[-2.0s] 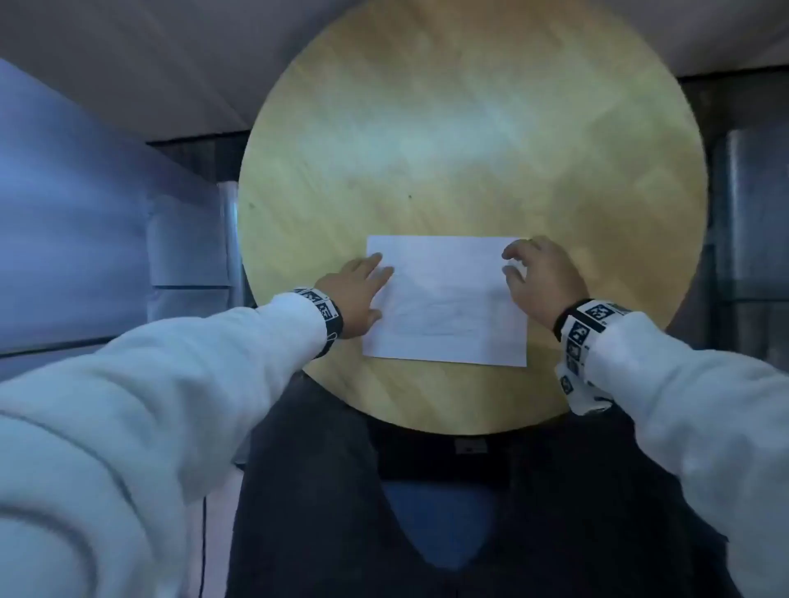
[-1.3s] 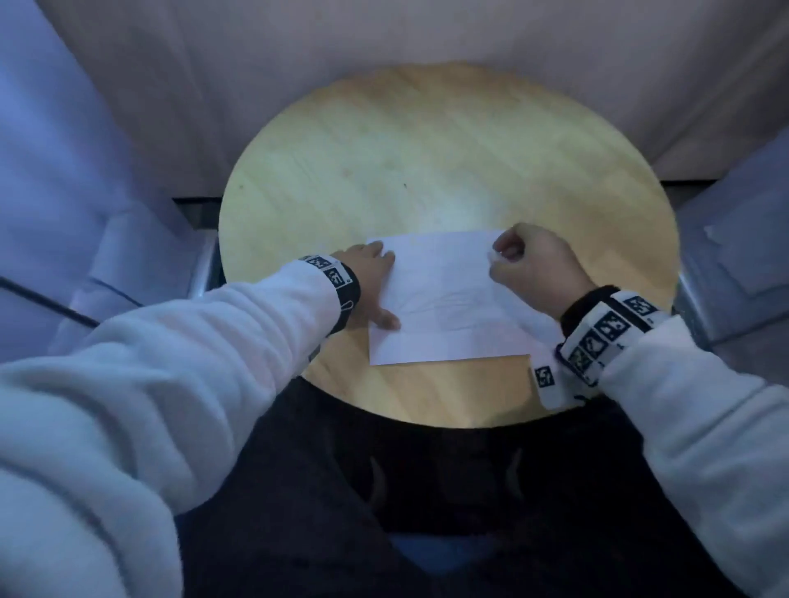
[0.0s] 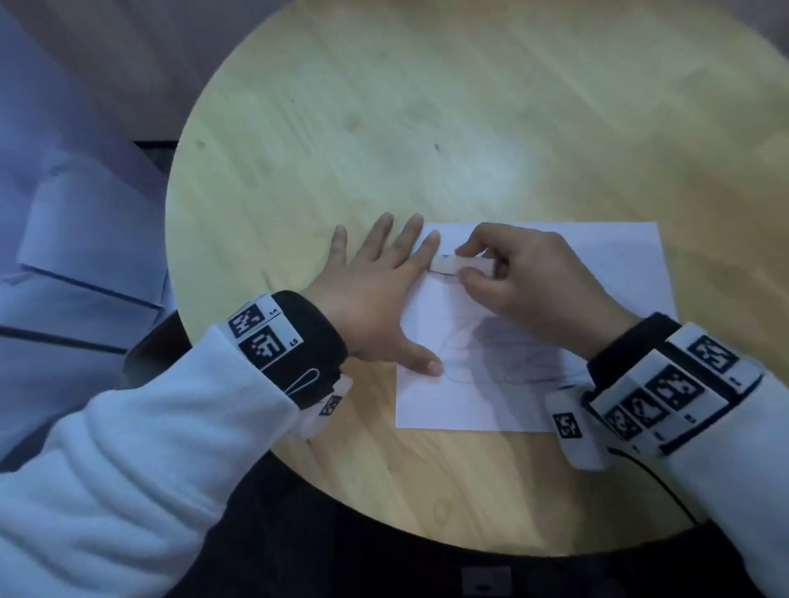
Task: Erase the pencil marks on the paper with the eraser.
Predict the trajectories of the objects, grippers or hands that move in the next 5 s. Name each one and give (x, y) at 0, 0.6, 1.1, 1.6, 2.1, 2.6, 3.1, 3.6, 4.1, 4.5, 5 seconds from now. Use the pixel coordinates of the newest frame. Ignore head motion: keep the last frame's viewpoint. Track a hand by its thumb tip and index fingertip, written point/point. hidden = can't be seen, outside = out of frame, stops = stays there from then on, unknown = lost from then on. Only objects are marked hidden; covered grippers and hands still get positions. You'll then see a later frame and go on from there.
white eraser: (461, 265) (478, 267) (453, 320) (494, 267) (464, 327) (490, 300) (495, 298) (497, 295) (485, 301) (493, 271) (469, 273)
right hand: (467, 272)/(463, 265) (482, 270)/(485, 268) (452, 322)/(471, 322) (489, 266)/(504, 268) (466, 330)/(479, 324) (481, 306)/(506, 306) (487, 304)/(512, 305) (493, 301)/(510, 302) (485, 310)/(494, 305) (490, 279)/(501, 276) (470, 273)/(477, 272)

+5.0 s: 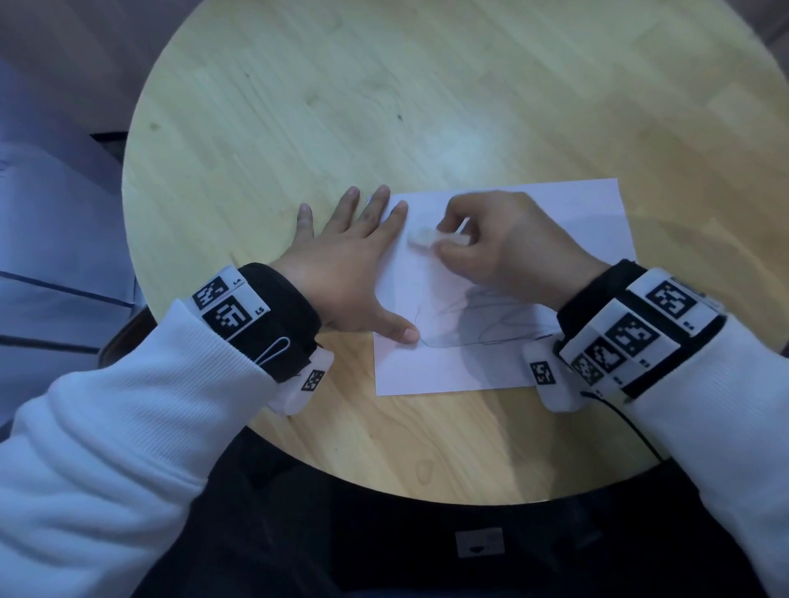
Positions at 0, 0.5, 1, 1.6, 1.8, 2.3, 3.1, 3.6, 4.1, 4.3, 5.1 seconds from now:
white eraser: (438, 239) (418, 295) (451, 256) (444, 252) (421, 307) (431, 274) (427, 284) (418, 289) (434, 286) (459, 259) (426, 294)
white paper sheet with pencil marks: (508, 285) (508, 285) (508, 285) (493, 271) stops
left hand: (418, 341)/(400, 203) (420, 340)/(399, 203) (419, 337)/(398, 201) (417, 350)/(415, 210) (416, 354)/(413, 210) (416, 353)/(413, 209) (414, 355)/(413, 211) (414, 355)/(415, 212) (420, 357)/(423, 217) stops
right hand: (438, 239)/(445, 238) (418, 298)/(434, 294) (444, 260)/(462, 259) (444, 255)/(455, 249) (421, 314)/(433, 305) (433, 281)/(444, 275) (432, 291)/(436, 280) (411, 304)/(418, 299) (436, 289)/(436, 290) (464, 258)/(466, 265) (438, 292)/(432, 298)

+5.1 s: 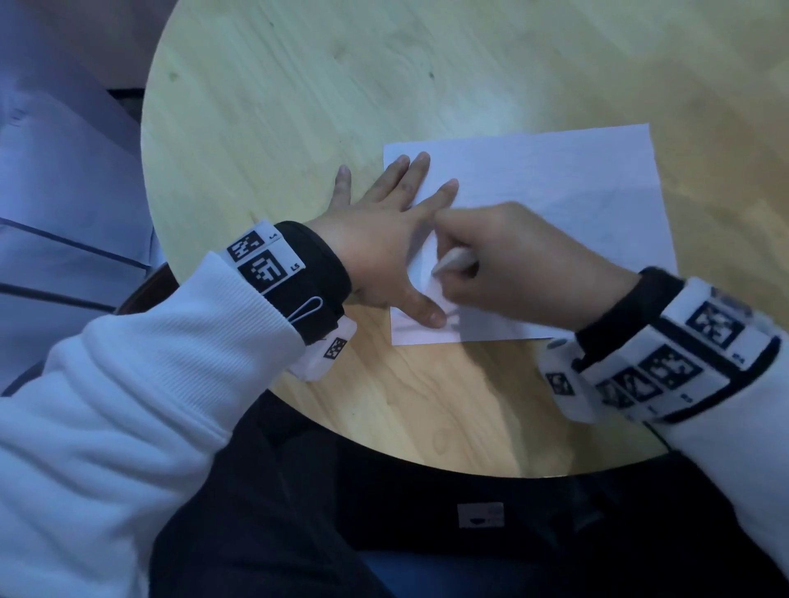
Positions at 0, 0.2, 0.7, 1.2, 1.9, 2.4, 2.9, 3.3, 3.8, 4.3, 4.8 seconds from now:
white eraser: (454, 261) (464, 246) (473, 217) (462, 233) (504, 208) (493, 222) (501, 224) (491, 238) (489, 224) (473, 224) (505, 188)
white paper sheet with pencil marks: (526, 234) (526, 234) (526, 234) (526, 234) (508, 229) (504, 221) stops
left hand: (448, 327)/(452, 180) (449, 325)/(451, 178) (450, 323)/(456, 179) (448, 322)/(454, 179) (451, 313)/(460, 184) (464, 312)/(459, 180) (465, 309)/(456, 178) (468, 307)/(455, 176) (467, 309)/(457, 177) (463, 315)/(453, 180) (461, 315)/(454, 177)
right hand: (465, 260)/(461, 264) (469, 244)/(460, 251) (483, 215)/(477, 221) (467, 241)/(459, 247) (511, 210)/(506, 216) (498, 220)/(499, 228) (508, 222)/(508, 231) (494, 238)/(497, 247) (498, 224)/(492, 235) (482, 223)/(481, 228) (513, 184)/(507, 194)

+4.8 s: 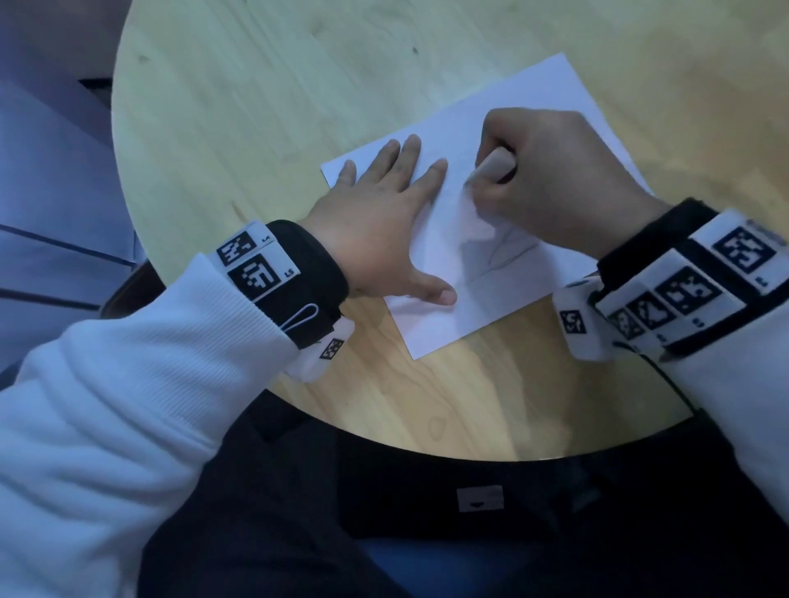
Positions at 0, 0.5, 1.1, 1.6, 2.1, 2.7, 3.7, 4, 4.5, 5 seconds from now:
white eraser: (493, 166) (460, 196) (483, 226) (473, 173) (453, 207) (463, 196) (473, 207) (482, 240) (448, 228) (466, 193)
white paper sheet with pencil marks: (494, 203) (494, 203) (495, 203) (494, 219) (494, 219) (494, 219) (494, 219) (502, 232) (506, 238) (506, 238)
left hand: (452, 300)/(440, 158) (453, 300)/(444, 158) (445, 274)/(430, 163) (434, 284)/(417, 137) (435, 284)/(419, 138) (436, 287)/(419, 139) (435, 288)/(423, 140) (437, 281)/(429, 161) (433, 295)/(436, 154) (433, 295)/(436, 155)
right hand: (502, 162)/(495, 173) (475, 191)/(472, 197) (468, 247)/(476, 243) (465, 169)/(482, 170) (455, 206)/(470, 205) (454, 200)/(479, 197) (456, 209)/(489, 211) (459, 250)/(493, 239) (448, 234)/(449, 223) (466, 200)/(463, 188)

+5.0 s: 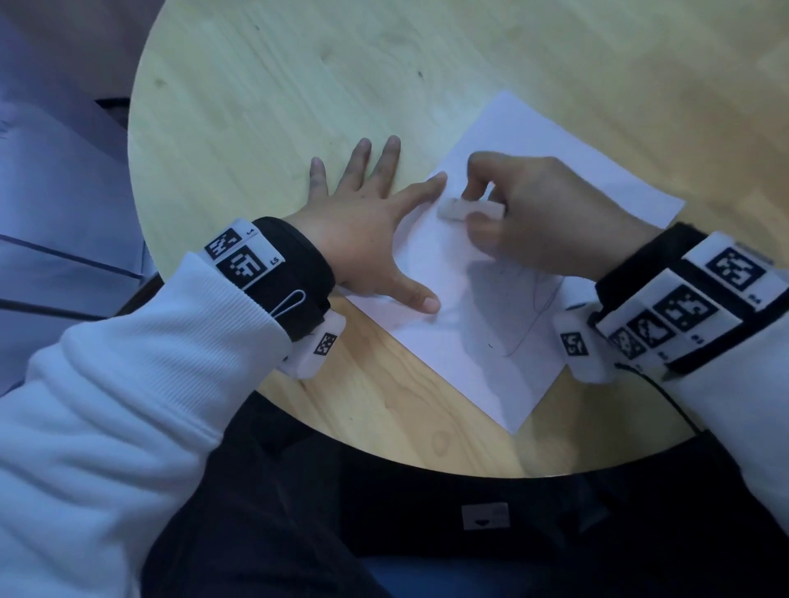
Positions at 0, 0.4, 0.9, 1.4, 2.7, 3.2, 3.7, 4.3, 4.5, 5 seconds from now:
white eraser: (471, 210) (471, 221) (462, 220) (454, 237) (458, 248) (450, 245) (467, 203) (478, 221) (480, 222) (468, 248)
left hand: (439, 309)/(441, 172) (439, 309)/(440, 172) (441, 309)/(440, 172) (440, 309)/(441, 172) (453, 310)/(445, 168) (455, 310)/(442, 165) (453, 312)/(439, 152) (454, 313)/(445, 167) stops
right hand: (470, 217)/(468, 205) (465, 232)/(475, 220) (467, 225)/(468, 216) (453, 241)/(457, 239) (463, 250)/(466, 242) (451, 251)/(456, 239) (462, 207)/(469, 199) (469, 227)/(482, 226) (460, 225)/(485, 225) (454, 249)/(478, 243)

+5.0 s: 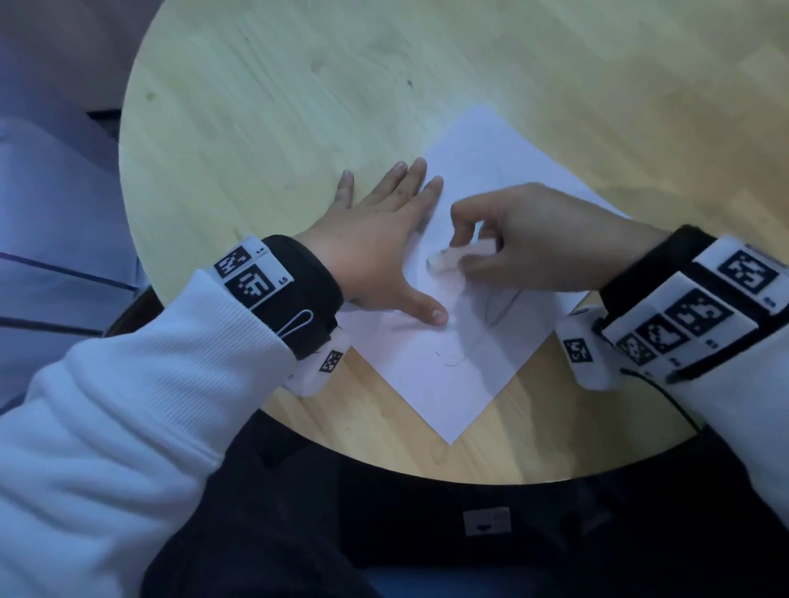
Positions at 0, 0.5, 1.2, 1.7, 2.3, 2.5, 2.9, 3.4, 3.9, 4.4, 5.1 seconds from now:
white eraser: (461, 255) (474, 211) (491, 212) (491, 212) (478, 202) (448, 247) (492, 195) (502, 204) (497, 218) (468, 251) (474, 232)
white paper sheet with pencil marks: (471, 265) (471, 265) (489, 267) (489, 266) (489, 266) (489, 266) (467, 254) (442, 220) (412, 200) stops
left hand: (448, 321)/(436, 175) (448, 321)/(436, 175) (457, 318)/(452, 185) (456, 324)/(454, 185) (458, 326)/(455, 185) (455, 326)/(455, 188) (426, 287)/(433, 161) (432, 330)/(435, 181) (444, 326)/(453, 185) stops
right hand: (447, 257)/(470, 250) (480, 216)/(461, 211) (493, 215)/(490, 218) (495, 207)/(498, 221) (482, 201)/(489, 209) (458, 246)/(462, 252) (484, 215)/(484, 195) (497, 207)/(502, 199) (492, 217)/(487, 210) (466, 250)/(478, 248) (475, 238)/(478, 232)

